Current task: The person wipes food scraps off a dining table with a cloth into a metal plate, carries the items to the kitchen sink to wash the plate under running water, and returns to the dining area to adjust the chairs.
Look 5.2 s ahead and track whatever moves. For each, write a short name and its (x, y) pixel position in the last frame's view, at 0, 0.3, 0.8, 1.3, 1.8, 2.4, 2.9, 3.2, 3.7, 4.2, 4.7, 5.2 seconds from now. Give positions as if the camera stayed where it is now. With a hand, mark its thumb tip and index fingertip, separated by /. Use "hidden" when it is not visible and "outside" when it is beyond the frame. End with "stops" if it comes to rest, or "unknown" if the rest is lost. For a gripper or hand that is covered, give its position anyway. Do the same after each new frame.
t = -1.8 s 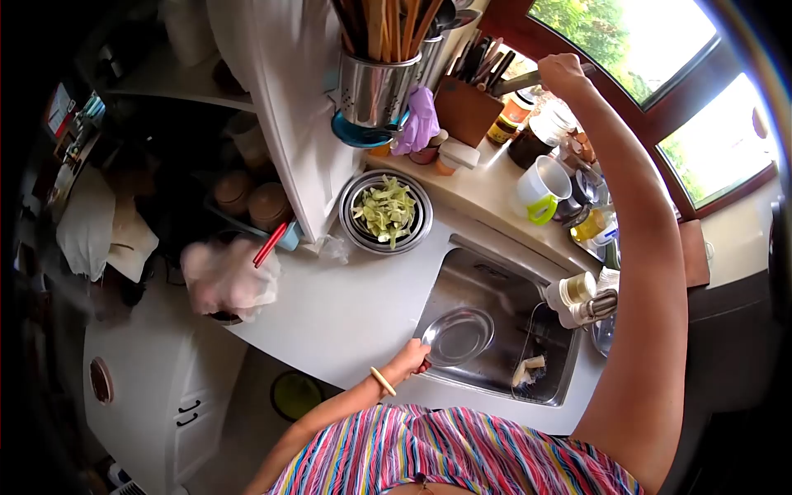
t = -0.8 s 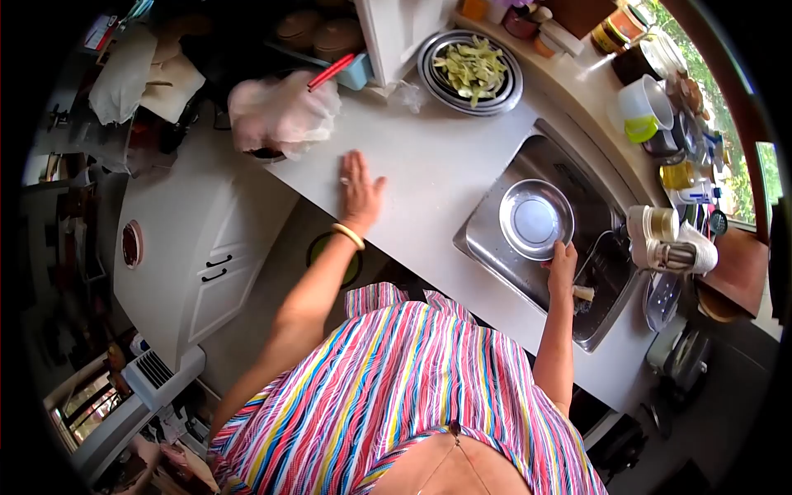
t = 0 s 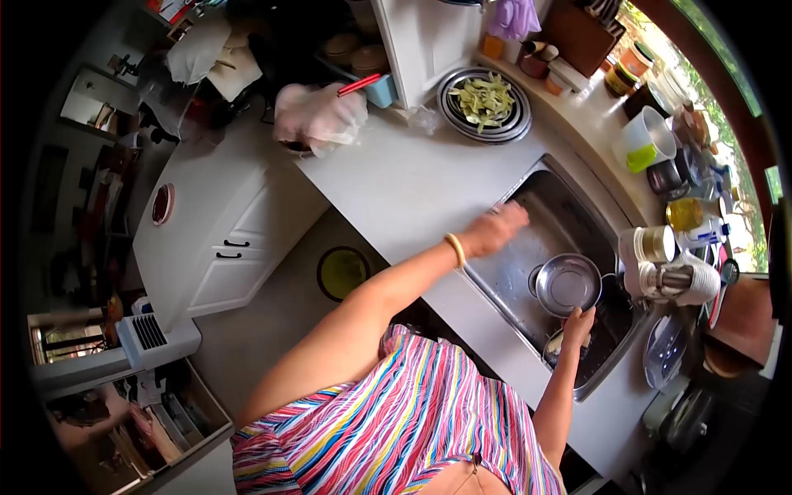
small round metal plate: (568, 285) (561, 282) (533, 257) (395, 154) (386, 149) stops
white striped dish towel: (699, 280) (699, 280) (699, 280) (699, 280) (703, 281) (648, 353) (455, 388) (373, 391) (257, 424) (222, 480) (618, 419) (574, 479)
left hand: (514, 237)/(524, 219) (411, 150)/(393, 132) (498, 230)/(504, 199) (376, 164)/(374, 170) (461, 193)/(457, 180) (648, 322)/(644, 307) (452, 329)/(476, 347) (391, 390)/(400, 365) (216, 369)/(238, 363) (282, 399)/(303, 380) (451, 418)/(453, 382) (542, 426)/(562, 413)
right hand: (579, 308)/(580, 304) (570, 305)/(571, 301) (553, 265)/(557, 252) (576, 300)/(582, 291) (680, 286)/(694, 291) (687, 324)/(683, 310) (482, 328)/(444, 315) (405, 346)/(389, 331) (317, 370)/(329, 347) (279, 401)/(273, 382) (646, 422)/(655, 388) (600, 418)/(605, 406)

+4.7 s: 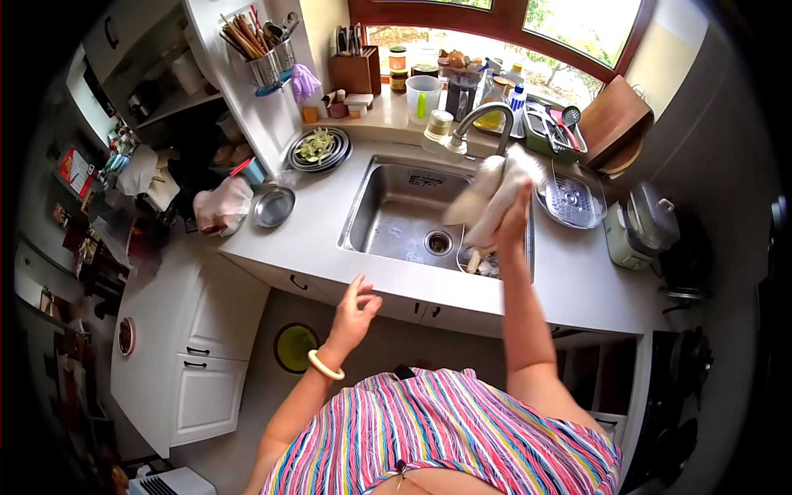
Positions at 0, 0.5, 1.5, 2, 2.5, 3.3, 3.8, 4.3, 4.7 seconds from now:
white striped dish towel: (495, 198) (469, 216) (474, 128) (198, 402) hidden hidden hidden hidden hidden
left hand: (379, 300)/(364, 277) (403, 211)/(399, 188) outside outside outside (118, 466)/(117, 465) (135, 463)/(136, 466) (81, 396)/(82, 398) (77, 377)/(78, 378)
right hand: (528, 186)/(512, 171) (470, 201)/(472, 199) (458, 143)/(457, 132) (187, 424)/(183, 423) (128, 444)/(126, 446) (90, 410)/(89, 410) (68, 366)/(69, 366) (64, 332)/(64, 331) (68, 307)/(69, 306)

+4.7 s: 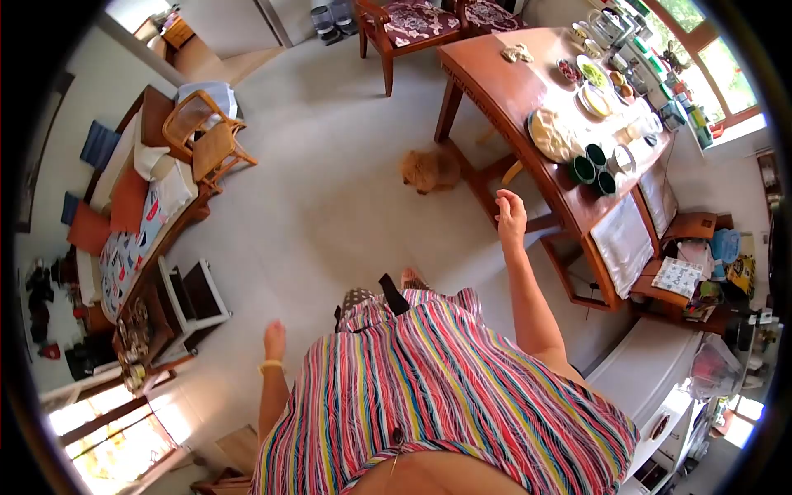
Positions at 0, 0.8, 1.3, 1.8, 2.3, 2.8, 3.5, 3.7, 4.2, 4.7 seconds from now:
wooden armchair with red floral back: (408, 21) (408, 21) (408, 21) (397, 3) (360, 20) outside outside stops
left hand: (281, 326)/(280, 327) (274, 48)/(275, 50) (359, 6)/(357, 18) (361, 1)/(360, 11) (315, 13)/(311, 23) outside stops
right hand: (502, 198)/(500, 193) (487, 52)/(489, 53) (463, 26)/(465, 27) (448, 20)/(449, 21) (478, 12)/(480, 12) (524, 32)/(540, 31) (529, 56)/(545, 55) (527, 57)/(543, 55) (529, 60)/(546, 58) (527, 53)/(542, 49)

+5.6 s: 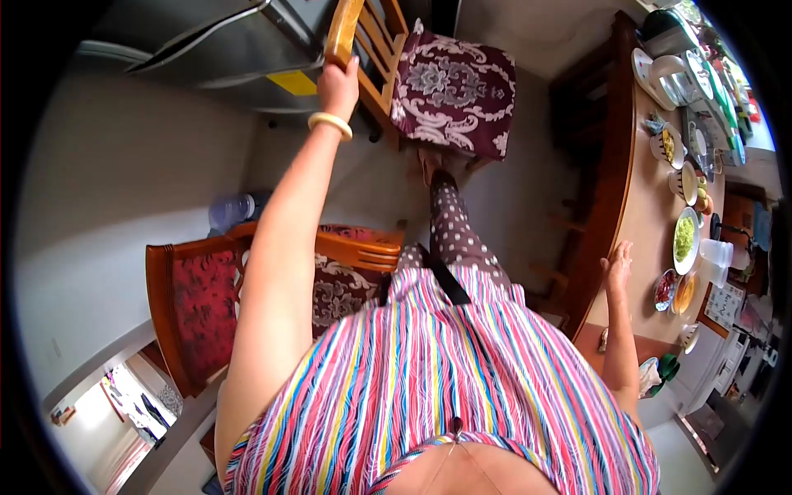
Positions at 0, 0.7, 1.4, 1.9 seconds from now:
left hand: (358, 55)/(343, 68) (393, 222)/(385, 210) (391, 221)/(388, 218) (390, 223)/(389, 221)

